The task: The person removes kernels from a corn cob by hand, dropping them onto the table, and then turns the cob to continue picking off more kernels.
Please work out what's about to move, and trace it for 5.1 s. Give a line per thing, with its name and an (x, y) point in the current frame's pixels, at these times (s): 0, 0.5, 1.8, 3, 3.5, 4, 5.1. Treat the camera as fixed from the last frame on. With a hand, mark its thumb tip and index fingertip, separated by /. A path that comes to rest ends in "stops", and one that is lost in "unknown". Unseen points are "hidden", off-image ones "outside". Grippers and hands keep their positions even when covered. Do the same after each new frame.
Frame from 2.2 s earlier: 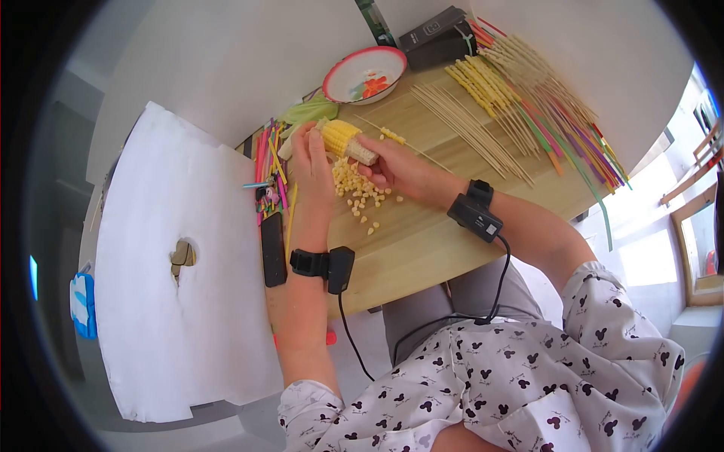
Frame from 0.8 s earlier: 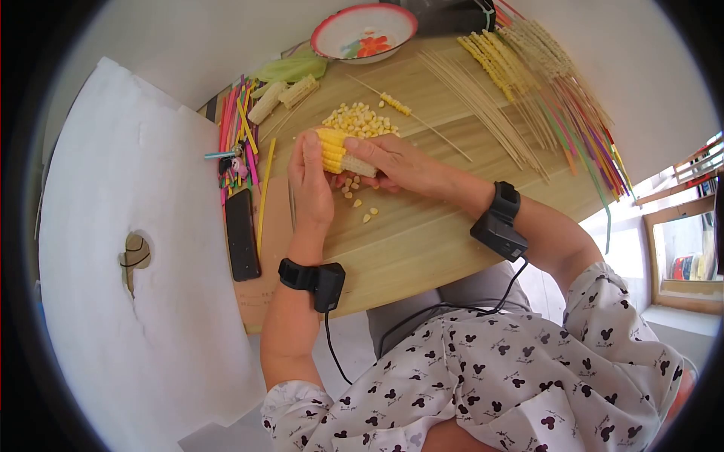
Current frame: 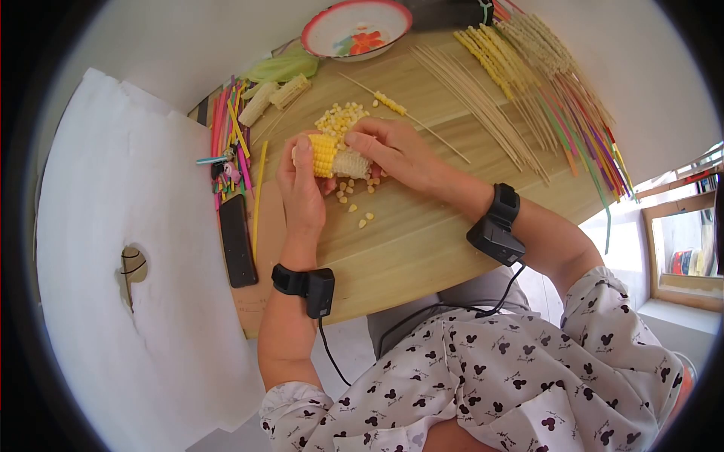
partly shelled yellow corn cob: (333, 158) (334, 160) (332, 163) (312, 157) (331, 154) (333, 157) (333, 140)
left hand: (297, 140)/(319, 136) (310, 138)/(321, 137) (305, 141)/(319, 139) (272, 150)/(294, 133) (296, 156)/(311, 127) (305, 146)/(322, 125) (337, 150)/(316, 124)
right hand: (349, 140)/(351, 156) (351, 156)/(354, 146) (338, 158)/(356, 174) (365, 140)/(366, 134) (348, 134)/(351, 168) (341, 145)/(353, 174) (353, 144)/(350, 139)

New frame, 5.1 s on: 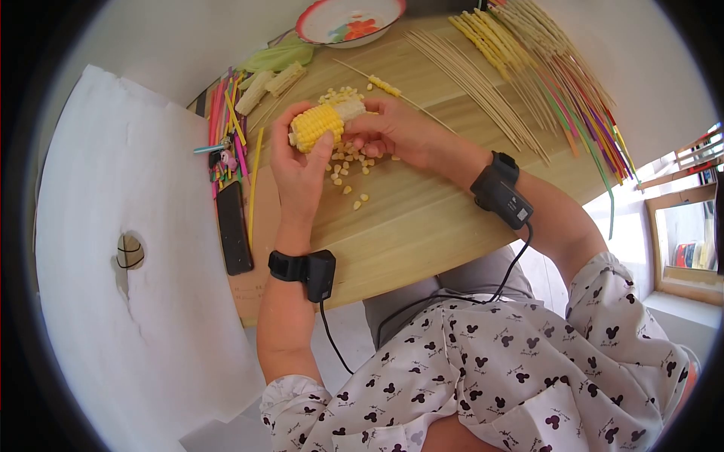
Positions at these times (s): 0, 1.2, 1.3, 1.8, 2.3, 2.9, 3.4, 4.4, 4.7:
left hand: (327, 131)/(307, 106) (303, 128)/(303, 112) (306, 129)/(306, 111) (303, 132)/(309, 108) (310, 127)/(310, 108) (314, 130)/(306, 106) (305, 131)/(299, 107) (320, 136)/(310, 109) (314, 136)/(307, 109)
right hand: (345, 125)/(342, 121) (348, 116)/(336, 119) (339, 124)/(335, 128) (332, 138)/(334, 132) (339, 125)/(336, 119) (348, 126)/(340, 115) (340, 117)/(339, 108) (343, 120)/(341, 120) (346, 129)/(341, 126)

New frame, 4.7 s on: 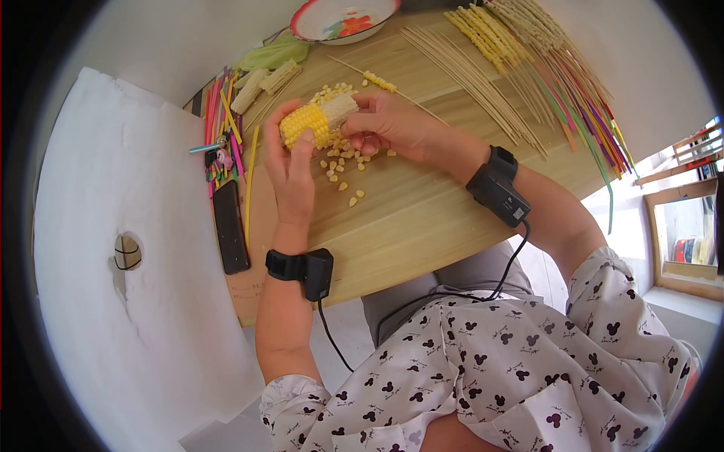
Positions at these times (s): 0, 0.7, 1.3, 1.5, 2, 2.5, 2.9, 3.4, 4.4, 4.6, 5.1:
left hand: (307, 133)/(300, 105) (309, 134)/(306, 105) (306, 126)/(310, 104) (317, 128)/(310, 102) (294, 128)/(296, 103) (310, 131)/(309, 105) (299, 133)/(305, 104) (314, 134)/(302, 100) (310, 137)/(305, 101) (308, 137)/(303, 100) (293, 123)/(304, 99)
right hand: (340, 124)/(335, 123) (323, 123)/(337, 135) (336, 120)/(334, 123) (341, 121)/(335, 119) (346, 123)/(339, 112) (326, 129)/(336, 136) (327, 136)/(338, 135) (339, 119)/(333, 121) (326, 130)/(333, 132) (326, 132)/(340, 132) (330, 120)/(329, 119)

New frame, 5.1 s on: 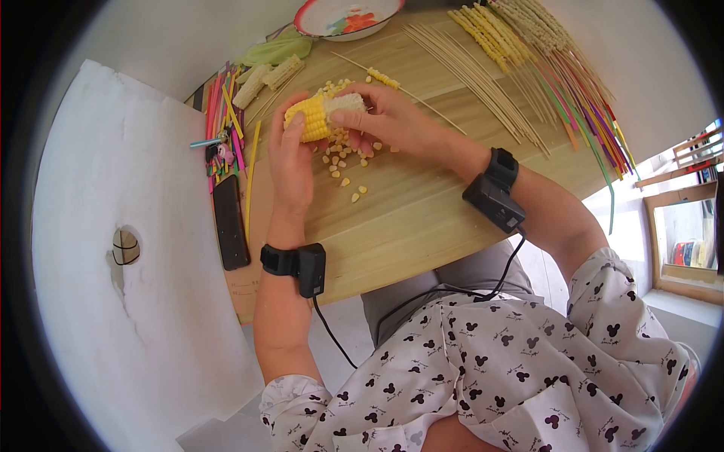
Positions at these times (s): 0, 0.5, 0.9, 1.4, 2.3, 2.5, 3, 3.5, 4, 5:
left hand: (296, 118)/(307, 94) (324, 122)/(314, 96) (301, 118)/(301, 96) (301, 119)/(306, 100) (305, 120)/(305, 96) (314, 121)/(307, 95) (312, 121)/(307, 95) (291, 120)/(296, 97) (305, 122)/(315, 101) (313, 120)/(312, 97)
right hand: (333, 115)/(332, 114) (346, 117)/(342, 111) (347, 119)/(344, 117) (333, 118)/(337, 125) (338, 115)/(335, 108) (342, 117)/(336, 109) (343, 119)/(336, 109) (342, 119)/(340, 104) (332, 123)/(332, 117) (342, 121)/(336, 111)

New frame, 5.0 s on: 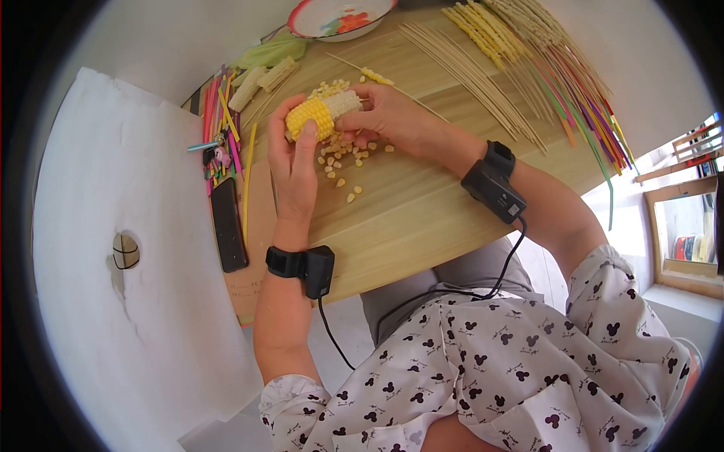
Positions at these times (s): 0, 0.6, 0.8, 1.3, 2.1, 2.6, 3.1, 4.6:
partly shelled yellow corn cob: (320, 114) (303, 119) (309, 122) (318, 125) (316, 116) (315, 112) (317, 119) (314, 112)
left hand: (306, 122)/(305, 98) (266, 119)/(281, 111) (269, 116)/(284, 109) (295, 115)/(308, 108) (293, 120)/(300, 101) (296, 122)/(296, 100) (300, 126)/(302, 100) (296, 119)/(298, 100)
right hand: (335, 122)/(330, 112) (344, 104)/(344, 109) (347, 89)/(345, 103) (321, 121)/(333, 124) (327, 116)/(325, 109) (336, 120)/(335, 110) (331, 116)/(326, 109) (340, 117)/(339, 101)

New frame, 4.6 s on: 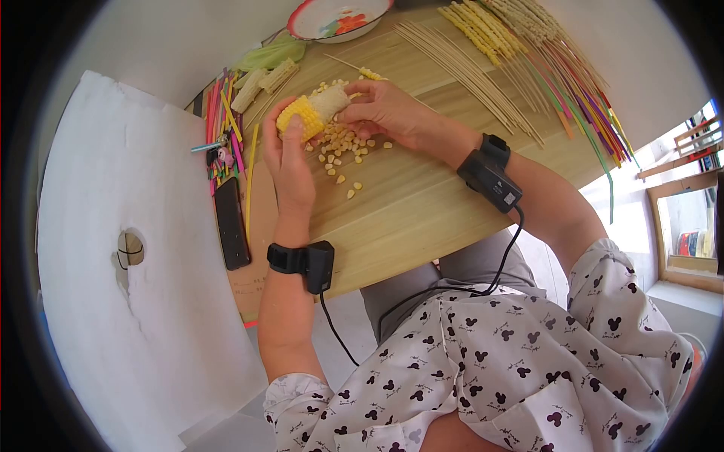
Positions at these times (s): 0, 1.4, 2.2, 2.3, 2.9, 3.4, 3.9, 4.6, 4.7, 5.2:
left hand: (295, 118)/(297, 100) (292, 120)/(301, 99) (296, 117)/(303, 99) (291, 118)/(297, 100) (311, 127)/(309, 99) (291, 119)/(304, 101) (304, 120)/(302, 100) (292, 118)/(296, 101) (297, 119)/(303, 100) (291, 122)/(304, 101)
right hand: (338, 115)/(337, 101) (324, 123)/(327, 118) (337, 119)/(334, 100) (340, 121)/(335, 102) (323, 122)/(330, 112) (324, 125)/(324, 114) (332, 117)/(329, 104) (328, 121)/(333, 95) (323, 128)/(333, 101) (324, 119)/(325, 106)

